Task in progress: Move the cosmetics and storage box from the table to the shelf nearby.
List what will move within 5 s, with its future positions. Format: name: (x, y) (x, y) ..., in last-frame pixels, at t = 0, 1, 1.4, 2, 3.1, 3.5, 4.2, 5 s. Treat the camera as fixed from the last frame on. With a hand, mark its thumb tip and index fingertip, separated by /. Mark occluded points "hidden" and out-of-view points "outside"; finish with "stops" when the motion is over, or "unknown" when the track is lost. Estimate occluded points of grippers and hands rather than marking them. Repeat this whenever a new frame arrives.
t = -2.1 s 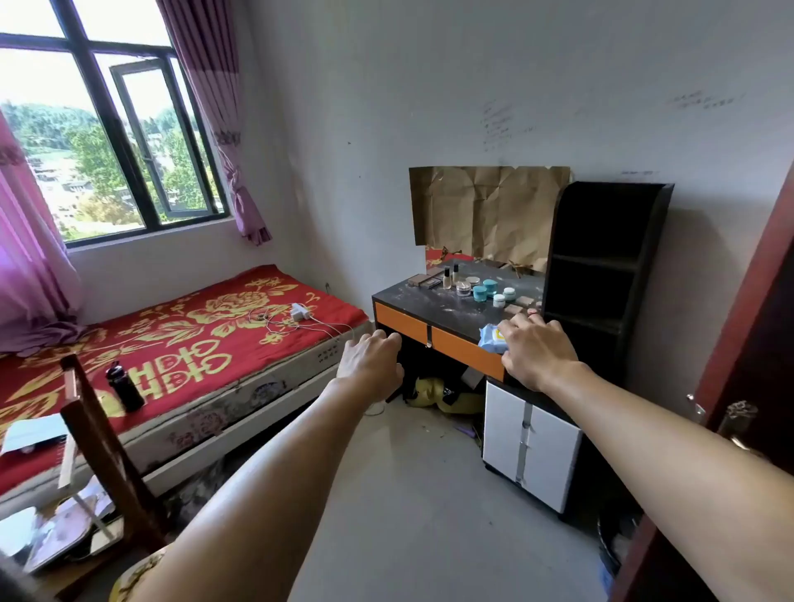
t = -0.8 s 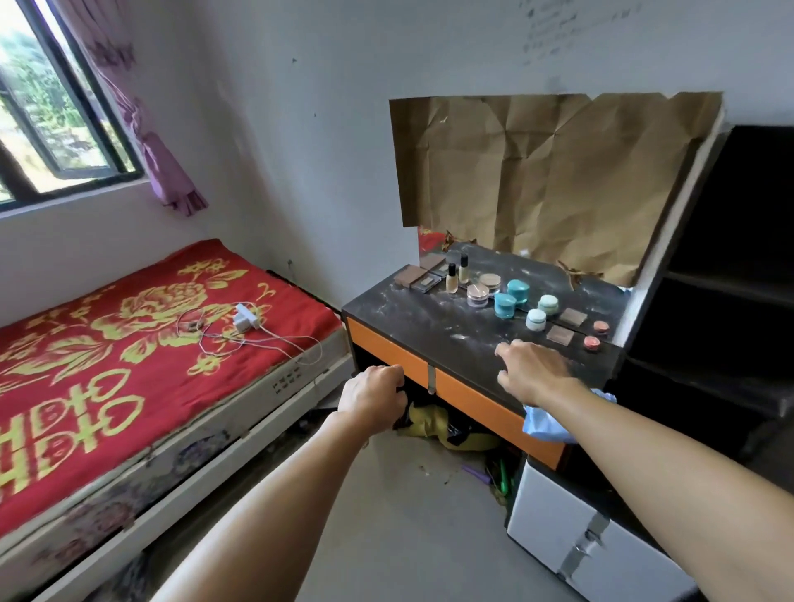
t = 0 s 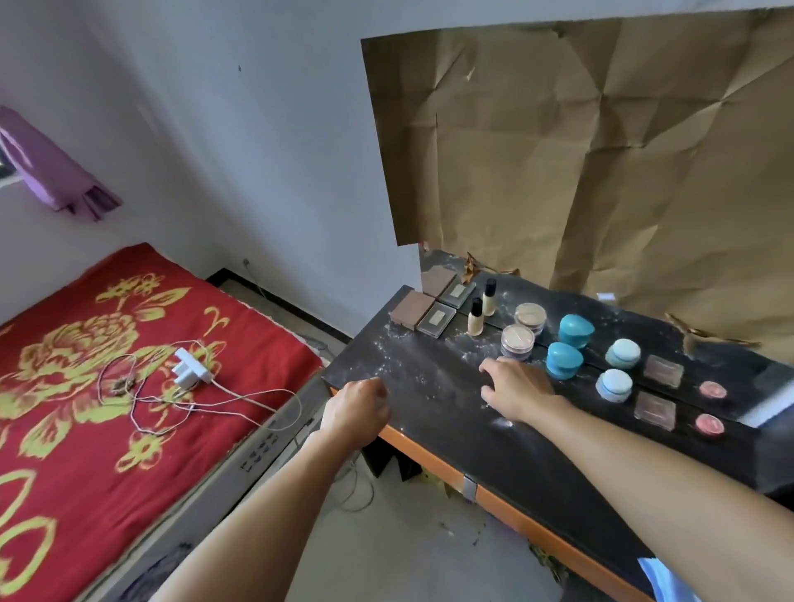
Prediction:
pink rectangular box: (411, 309) (411, 309) (412, 308) (422, 311) outside outside outside outside
black compact with clear lid: (435, 319) (435, 319) (437, 318) (460, 322) outside outside outside outside
left hand: (382, 400)/(385, 395) (405, 305)/(398, 311) (404, 303)/(401, 302) (410, 295)/(420, 298) outside outside outside (727, 476)/(724, 470)
right hand: (482, 383)/(481, 366) (426, 317)/(448, 321) (425, 318)/(448, 325) (461, 315)/(472, 329) outside outside outside outside

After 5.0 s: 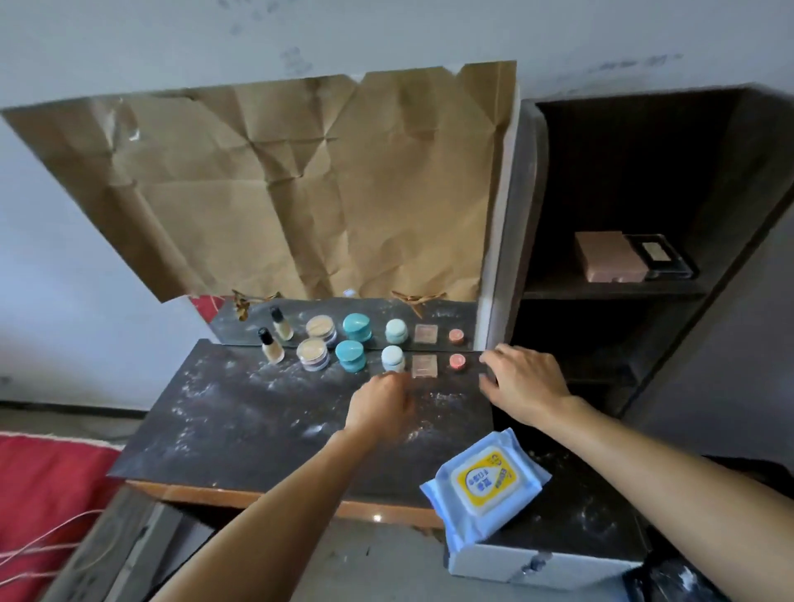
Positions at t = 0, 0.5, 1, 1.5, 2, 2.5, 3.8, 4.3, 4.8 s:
foundation bottle with black cap: (270, 346) (270, 346) (270, 346) (274, 342) (297, 345) (461, 361) (575, 260) (566, 243) (567, 250)
clear round powder jar: (313, 354) (313, 354) (313, 354) (312, 354) (356, 364) (548, 390) (549, 235) stops
left hand: (410, 393)/(413, 389) (256, 401)/(259, 400) (255, 355)/(249, 342) (278, 349)/(277, 344) (303, 355)/(297, 355) (470, 373)/(457, 372) (589, 265)/(567, 260) (572, 263)/(548, 245) (491, 325)/(483, 317)
right hand: (478, 372)/(482, 361) (335, 375)/(342, 359) (307, 356)/(311, 335) (301, 360)/(307, 338) (343, 373)/(355, 345) (528, 410)/(554, 364) (594, 207)/(593, 201) (610, 235)/(603, 229) (600, 276)/(600, 271)

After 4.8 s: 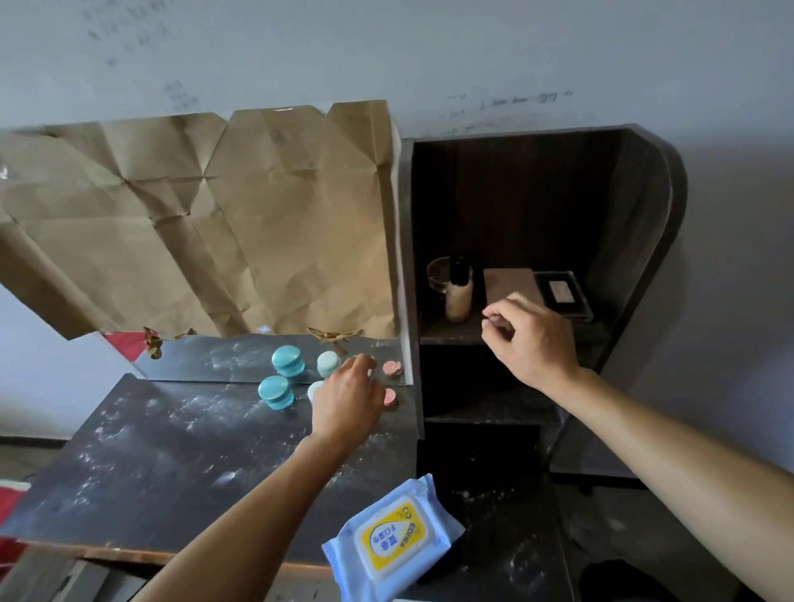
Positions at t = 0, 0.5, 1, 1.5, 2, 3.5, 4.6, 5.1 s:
teal cream jar: (275, 392) (275, 392) (275, 392) (281, 393) (296, 440) (501, 365) stops
small jar with white lid: (315, 392) (315, 392) (315, 392) (317, 391) (370, 445) (527, 365) stops
left hand: (377, 375)/(372, 365) (223, 458)/(229, 443) (253, 409)/(250, 380) (278, 408)/(280, 380) (294, 462)/(298, 419) (487, 380)/(488, 353) (291, 477)/(301, 468) (339, 405)/(341, 385)
right hand: (486, 322)/(487, 317) (336, 422)/(341, 411) (312, 402)/(318, 379) (310, 399)/(316, 378) (354, 454)/(376, 422) (539, 376)/(534, 362) (380, 459)/(380, 446) (379, 407)/(380, 386)

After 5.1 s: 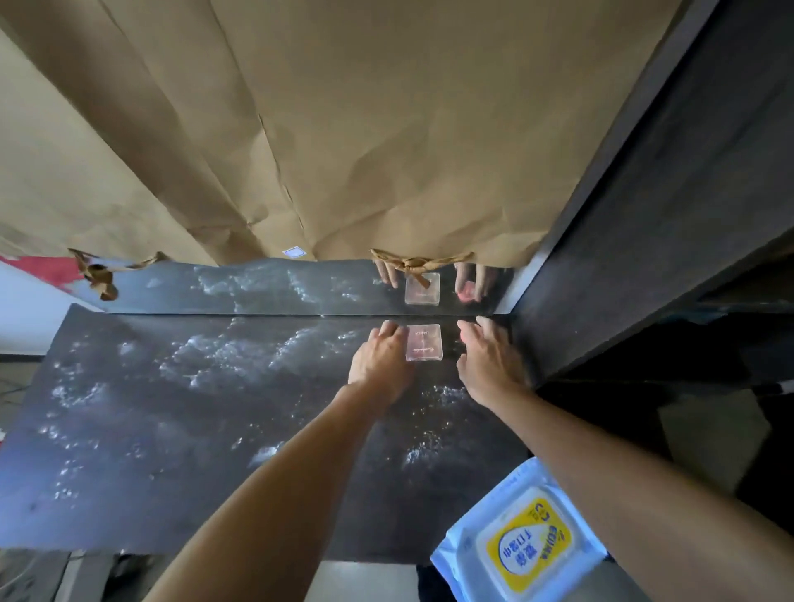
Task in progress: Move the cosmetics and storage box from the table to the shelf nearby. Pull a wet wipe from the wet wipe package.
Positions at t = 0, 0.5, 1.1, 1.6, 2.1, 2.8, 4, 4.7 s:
small clear square blush case: (424, 343) (421, 350) (525, 452) (648, 364) (618, 343) (617, 355) stops
blue wet wipe package: (521, 544) (521, 544) (521, 544) (521, 544) (521, 544) (521, 544) (513, 521) (514, 526)
left hand: (410, 357)/(405, 325) (422, 366)/(417, 330) (524, 489)/(507, 435) (644, 384)/(639, 337) (615, 355)/(614, 318) (465, 579)/(461, 562) (522, 597)/(523, 537) (486, 583)/(499, 565)
right hand: (465, 356)/(462, 325) (471, 353)/(467, 339) (632, 460)/(643, 436) (717, 378)/(719, 349) (686, 364)/(699, 351) (624, 508)/(616, 475) (565, 557)/(542, 496) (583, 580)/(567, 554)

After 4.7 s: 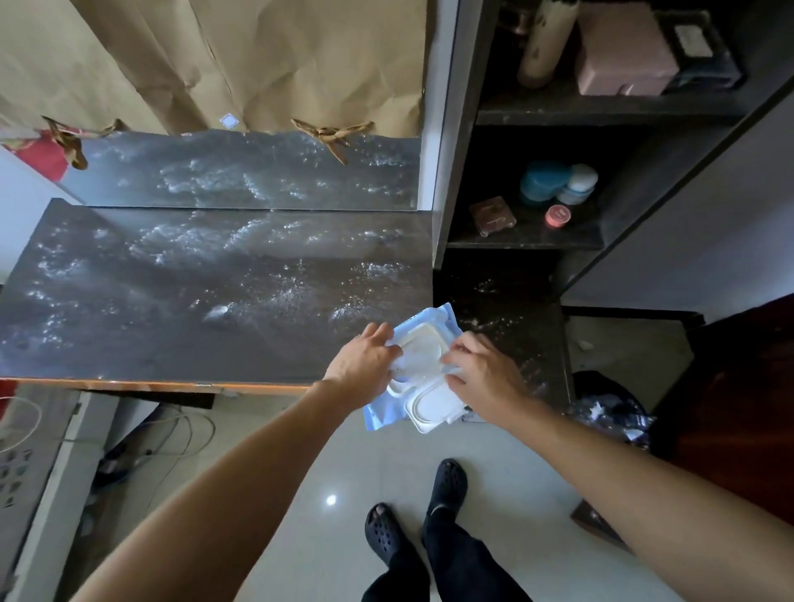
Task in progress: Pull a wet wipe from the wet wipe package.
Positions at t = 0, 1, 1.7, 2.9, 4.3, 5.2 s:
white wet wipe: hidden hidden hidden (419, 355) (342, 443) (258, 381)
left hand: (381, 385)/(392, 372) (376, 356)/(377, 347) (415, 349)/(410, 347) (407, 350)/(407, 355) (353, 387)/(348, 404) (230, 356)/(229, 365)
right hand: (450, 375)/(442, 362) (454, 328)/(458, 334) (457, 333)/(458, 338) (458, 335)/(459, 343) (466, 345)/(462, 358) (283, 351)/(300, 366)

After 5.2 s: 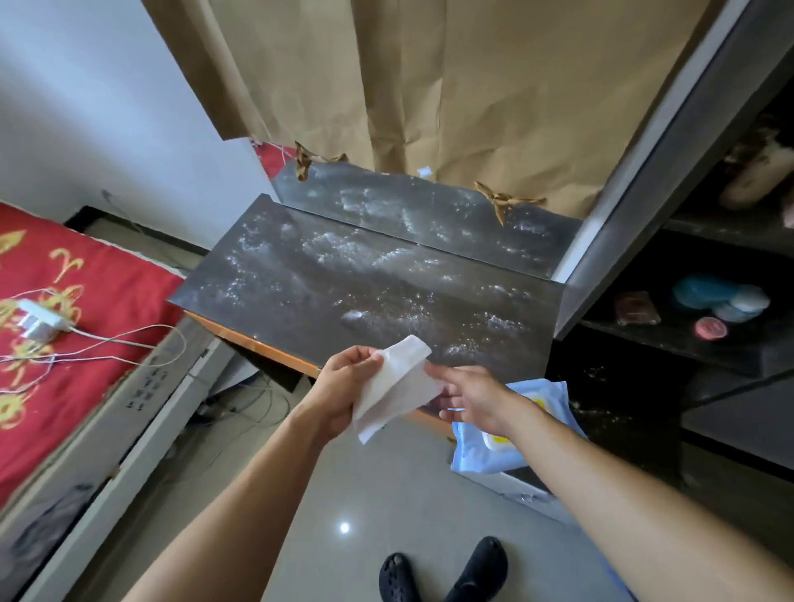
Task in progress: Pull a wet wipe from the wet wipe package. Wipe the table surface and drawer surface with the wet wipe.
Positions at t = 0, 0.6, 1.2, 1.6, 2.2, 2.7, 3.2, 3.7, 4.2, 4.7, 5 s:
white wet wipe: (395, 386) (253, 328) (220, 267) (215, 240) (218, 203) (240, 220) (252, 194) (256, 204) (238, 228) (206, 271) (233, 229)
left hand: (381, 358)/(380, 365) (164, 313)/(170, 312) (163, 262)/(164, 255) (182, 243)/(180, 242) (202, 217)/(212, 219) (187, 277)/(194, 280) (193, 290)/(203, 299) (181, 284)/(189, 297) (180, 282)/(187, 295) (178, 280)/(187, 293) (192, 293)/(194, 300)
right hand: (421, 368)/(427, 386) (300, 284)/(300, 294) (248, 253)/(257, 259) (234, 245)/(241, 236) (233, 191)/(233, 184) (232, 224)/(243, 220) (259, 202)/(255, 188) (261, 210)/(260, 203) (239, 228)/(241, 230) (210, 264)/(209, 271) (236, 227)/(237, 226)

